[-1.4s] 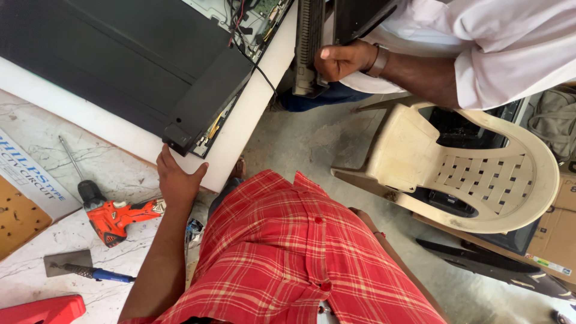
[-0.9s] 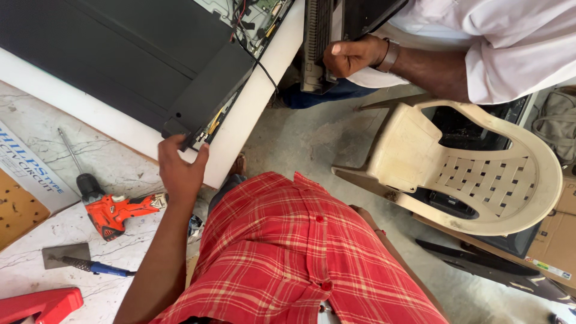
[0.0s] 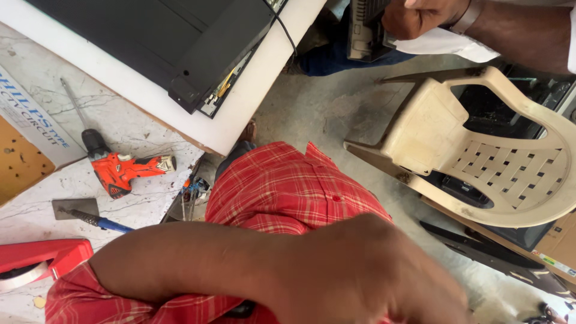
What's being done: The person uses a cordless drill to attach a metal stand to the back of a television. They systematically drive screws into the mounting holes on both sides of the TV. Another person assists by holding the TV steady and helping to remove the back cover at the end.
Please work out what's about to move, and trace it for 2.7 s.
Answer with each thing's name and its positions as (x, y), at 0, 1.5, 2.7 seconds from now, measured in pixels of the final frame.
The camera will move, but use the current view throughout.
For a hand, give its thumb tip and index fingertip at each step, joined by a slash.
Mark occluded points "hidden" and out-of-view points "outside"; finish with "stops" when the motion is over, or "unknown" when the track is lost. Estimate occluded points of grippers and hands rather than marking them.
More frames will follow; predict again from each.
left hand: outside (228, 142)/(222, 160) (230, 147)/(225, 159)

